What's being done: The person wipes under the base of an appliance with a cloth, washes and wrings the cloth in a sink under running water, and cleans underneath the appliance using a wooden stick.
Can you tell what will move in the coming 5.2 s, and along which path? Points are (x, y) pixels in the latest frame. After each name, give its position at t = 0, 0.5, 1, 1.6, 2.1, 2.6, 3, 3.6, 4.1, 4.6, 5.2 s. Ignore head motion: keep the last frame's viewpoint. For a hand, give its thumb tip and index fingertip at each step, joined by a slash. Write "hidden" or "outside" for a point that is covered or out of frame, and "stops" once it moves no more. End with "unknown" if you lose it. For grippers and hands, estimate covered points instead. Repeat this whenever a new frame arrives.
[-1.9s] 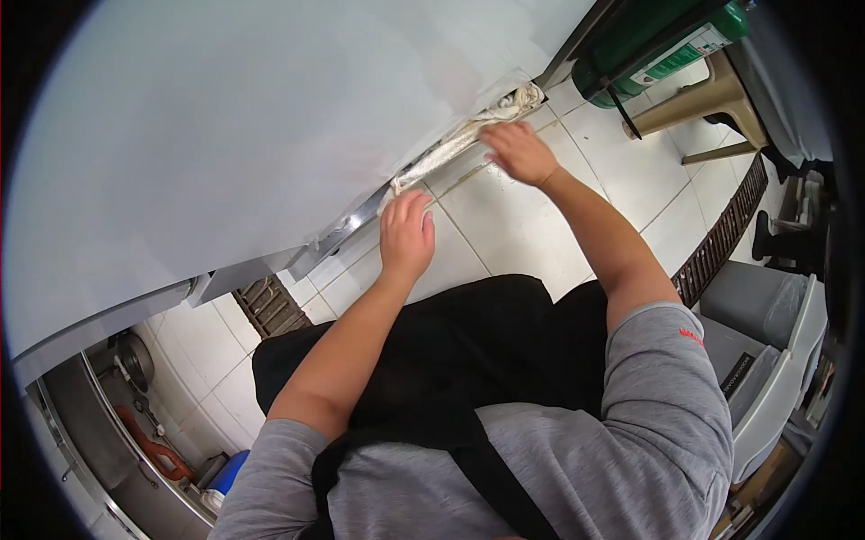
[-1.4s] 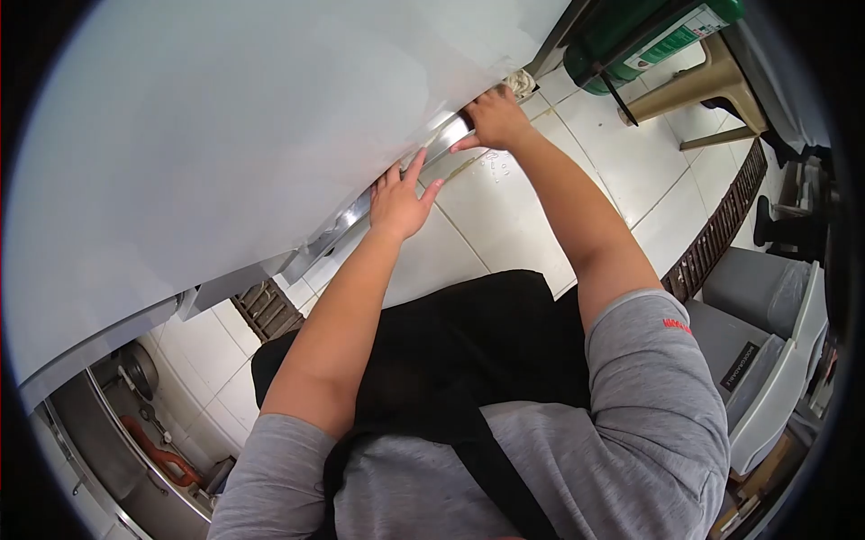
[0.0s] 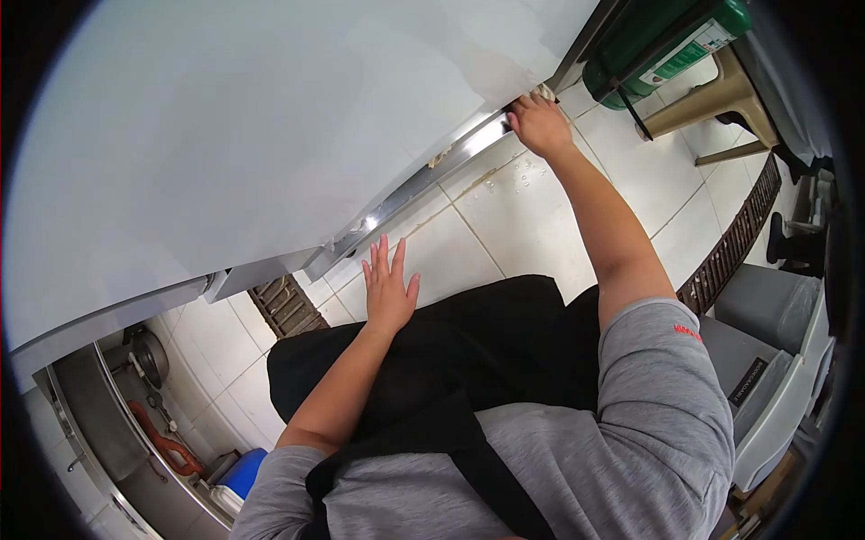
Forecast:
white cloth: (542, 93) (539, 98) (447, 154) (444, 160) (412, 186) (409, 193) (432, 172) (495, 124) (495, 124) (463, 147) (463, 145)
left hand: (415, 276)/(402, 241) (401, 262)/(380, 227) (417, 247)/(398, 207) (436, 215)/(423, 181) (407, 209)/(395, 188) (411, 237)/(401, 208) (457, 222)/(444, 188) (436, 233)/(420, 199) (437, 237)/(423, 201) (441, 235)/(429, 200) (466, 195)/(451, 161)
right hand: (512, 116)/(515, 102) (505, 121)/(518, 106) (459, 153)/(458, 149) (462, 147)/(473, 122) (419, 209)/(412, 196) (435, 183)/(428, 154) (487, 119)/(489, 98) (527, 113)/(543, 94) (530, 123)/(535, 108) (474, 138)/(485, 122) (471, 165)/(482, 131)

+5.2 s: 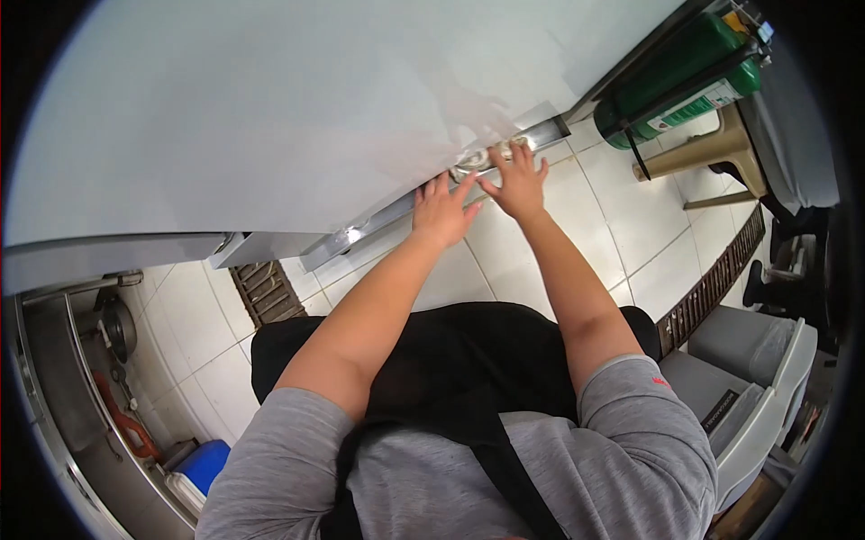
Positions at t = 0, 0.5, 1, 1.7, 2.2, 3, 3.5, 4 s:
white cloth: (480, 159) (444, 181) (370, 239) hidden hidden hidden hidden hidden
left hand: (477, 206)/(466, 173) (435, 221)/(428, 201) (356, 232)/(398, 211) unknown
right hand: (483, 179)/(499, 149) (464, 176)/(461, 161) (364, 296)/(352, 281) unknown

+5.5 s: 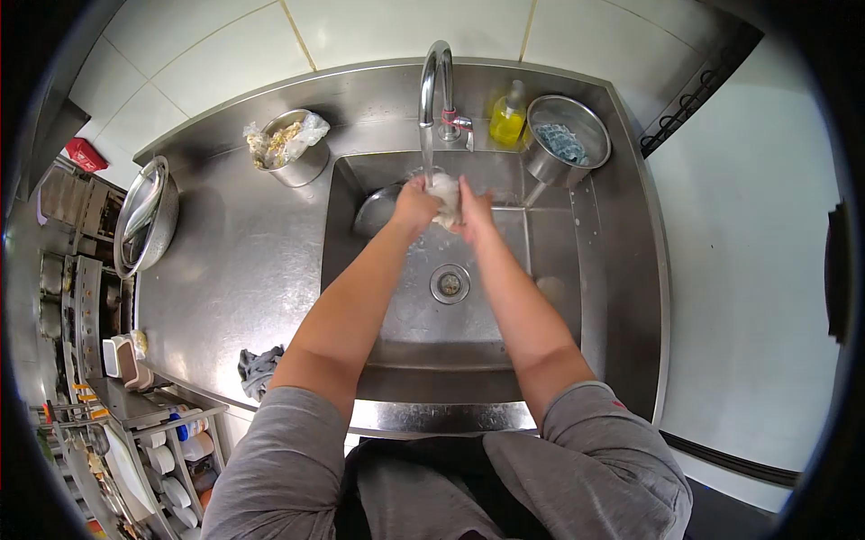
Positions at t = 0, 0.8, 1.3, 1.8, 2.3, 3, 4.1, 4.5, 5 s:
white cloth: (443, 200) (428, 216) (415, 207) (423, 211) (402, 246) (406, 222) (428, 180) (400, 217) (387, 255)
left hand: (436, 203)/(436, 182) (422, 183)/(430, 188) (402, 193)/(403, 207) (389, 179)/(410, 193) (385, 230)/(407, 215) (428, 250)/(422, 249) (390, 146)/(407, 145) (404, 210)/(419, 195) (422, 272)/(415, 270)
right hand: (473, 175)/(476, 181) (430, 194)/(427, 200) (424, 190)/(427, 195) (428, 176)/(425, 202) (381, 217)/(377, 198) (388, 209)/(396, 221) (450, 146)/(439, 156) (381, 180)/(373, 178) (380, 236)/(393, 250)

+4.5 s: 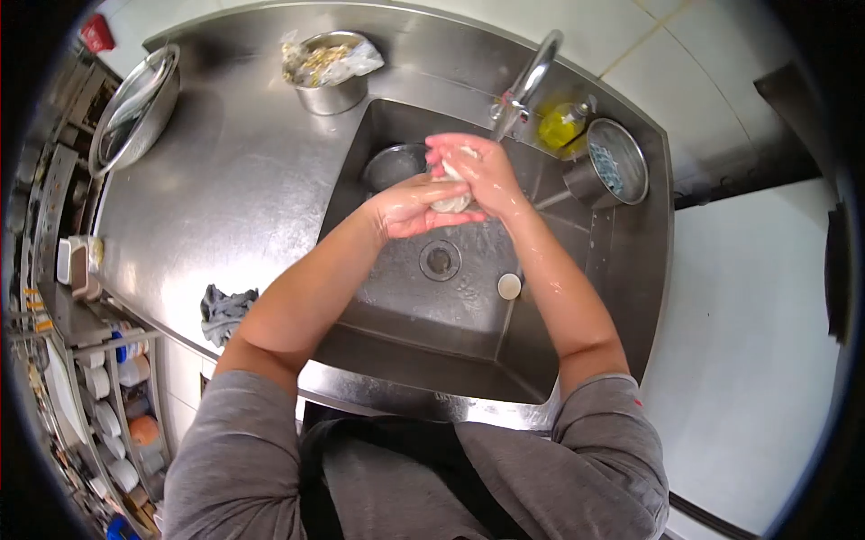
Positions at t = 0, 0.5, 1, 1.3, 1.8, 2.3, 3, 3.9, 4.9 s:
white cloth: (453, 189) (425, 225) (397, 261) (393, 286) (348, 295) (309, 303) (258, 502) outside outside
left hand: (463, 184)/(475, 171) (430, 245)/(420, 240) (417, 283)/(406, 292) (417, 295)/(418, 298) (403, 272)/(391, 273) (324, 325)/(324, 306) (261, 504)/(250, 498) outside outside
right hand: (448, 142)/(436, 136) (400, 195)/(407, 214) (400, 225)/(378, 233) (368, 238)/(367, 250) (390, 211)/(389, 234) (524, 125)/(525, 128) (404, 268)/(408, 257) (187, 523)/(188, 524) outside

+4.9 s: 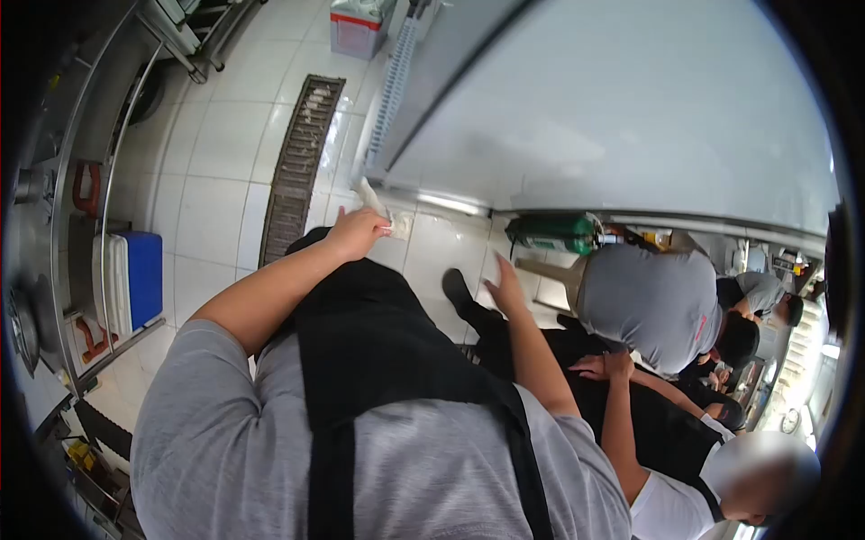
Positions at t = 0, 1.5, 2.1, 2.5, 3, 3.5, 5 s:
white cloth: (383, 212) (485, 209) (446, 198) (417, 195) (444, 199) (470, 203) (481, 206)
left hand: (386, 231)/(384, 226) (388, 154)/(396, 140) (380, 145)/(394, 135) (381, 153)/(401, 142) (400, 170)/(419, 163) (398, 168)/(419, 162) (298, 272)/(295, 257)
right hand: (484, 282)/(497, 253) (469, 206)/(480, 206) (433, 194)/(448, 190) (405, 194)/(414, 183) (417, 192)/(419, 182) (455, 195)/(465, 187) (472, 201)/(491, 202)

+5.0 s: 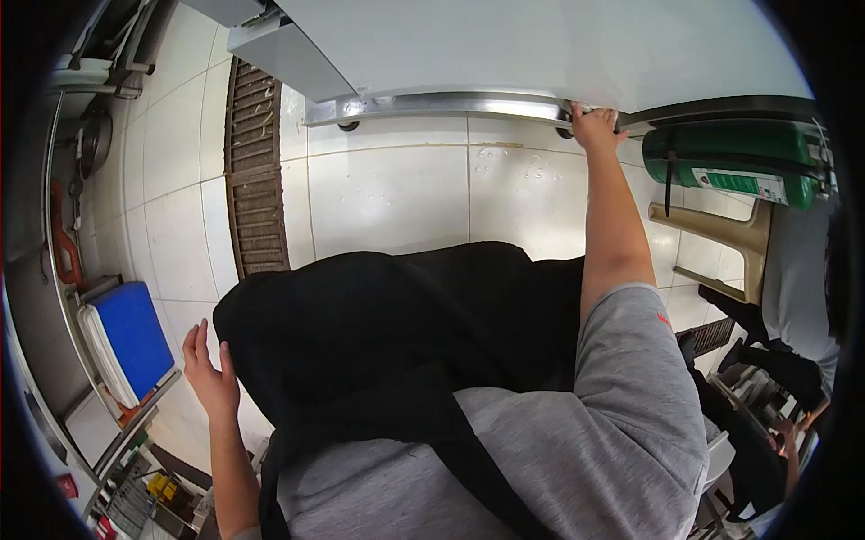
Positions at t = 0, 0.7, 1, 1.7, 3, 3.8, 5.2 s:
white cloth: (592, 109) (593, 113) (590, 114) (500, 102) (402, 103) (401, 104) (391, 102)
left hand: (221, 345)/(203, 320) (210, 349)/(191, 327) (216, 346)/(196, 322) (219, 327)/(201, 306) (398, 131)/(391, 110) (380, 114)/(370, 107) (325, 83)/(332, 98)
right hand: (574, 101)/(608, 102) (575, 119)/(586, 104) (574, 116)/(587, 104) (473, 111)/(484, 105) (529, 262)/(534, 251) (426, 135)/(437, 102) (402, 124)/(407, 106)

